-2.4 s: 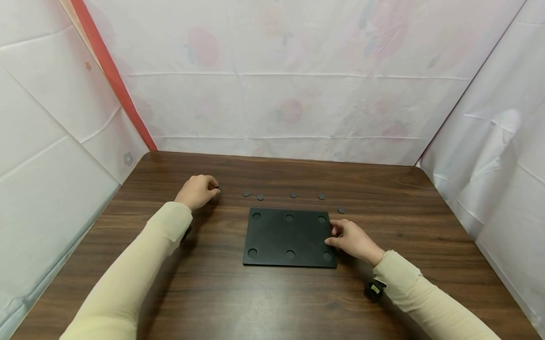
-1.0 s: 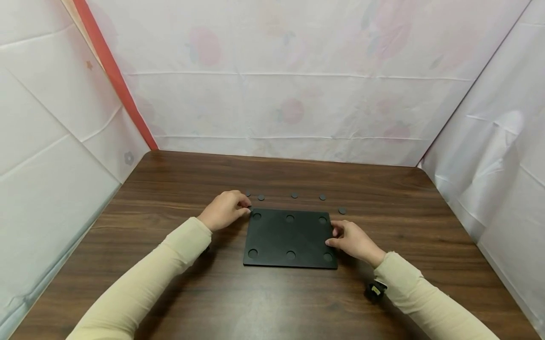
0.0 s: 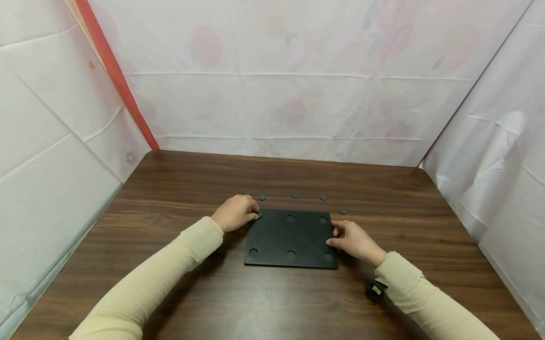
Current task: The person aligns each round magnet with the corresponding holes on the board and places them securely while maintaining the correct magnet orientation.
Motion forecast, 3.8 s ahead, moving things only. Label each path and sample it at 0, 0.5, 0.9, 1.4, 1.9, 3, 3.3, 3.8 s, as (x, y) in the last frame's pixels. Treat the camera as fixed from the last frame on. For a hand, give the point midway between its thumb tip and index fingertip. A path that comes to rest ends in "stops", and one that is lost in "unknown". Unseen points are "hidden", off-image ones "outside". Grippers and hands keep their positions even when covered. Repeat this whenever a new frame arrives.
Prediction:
left hand: (251, 217) (251, 217) (251, 217) (251, 218) (252, 218) (239, 190) (239, 191) unknown

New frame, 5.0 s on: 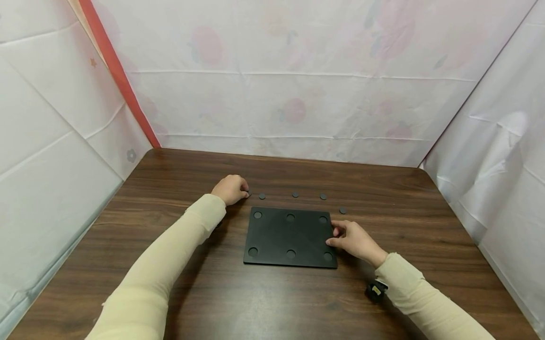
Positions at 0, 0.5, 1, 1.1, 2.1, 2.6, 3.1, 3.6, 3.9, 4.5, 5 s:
small dark round magnet: (249, 194) (248, 195) (245, 195) (244, 196) (252, 211) (253, 222) (255, 238) (253, 250) stops
left hand: (241, 194) (239, 195) (237, 196) (237, 197) (244, 214) (245, 226) (247, 242) (247, 254) stops

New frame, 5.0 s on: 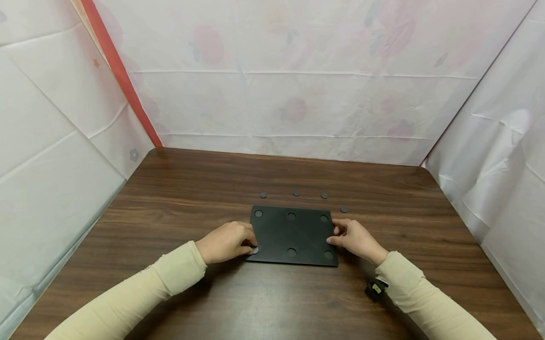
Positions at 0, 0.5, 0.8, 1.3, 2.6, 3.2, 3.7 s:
left hand: (248, 252) (248, 253) (247, 252) (250, 251) (258, 191) (257, 192) unknown

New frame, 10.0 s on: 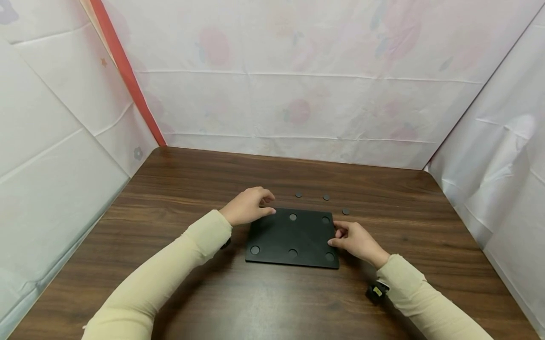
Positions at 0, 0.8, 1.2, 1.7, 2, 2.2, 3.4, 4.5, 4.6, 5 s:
left hand: (268, 207) (242, 215) (243, 221) (246, 226) stops

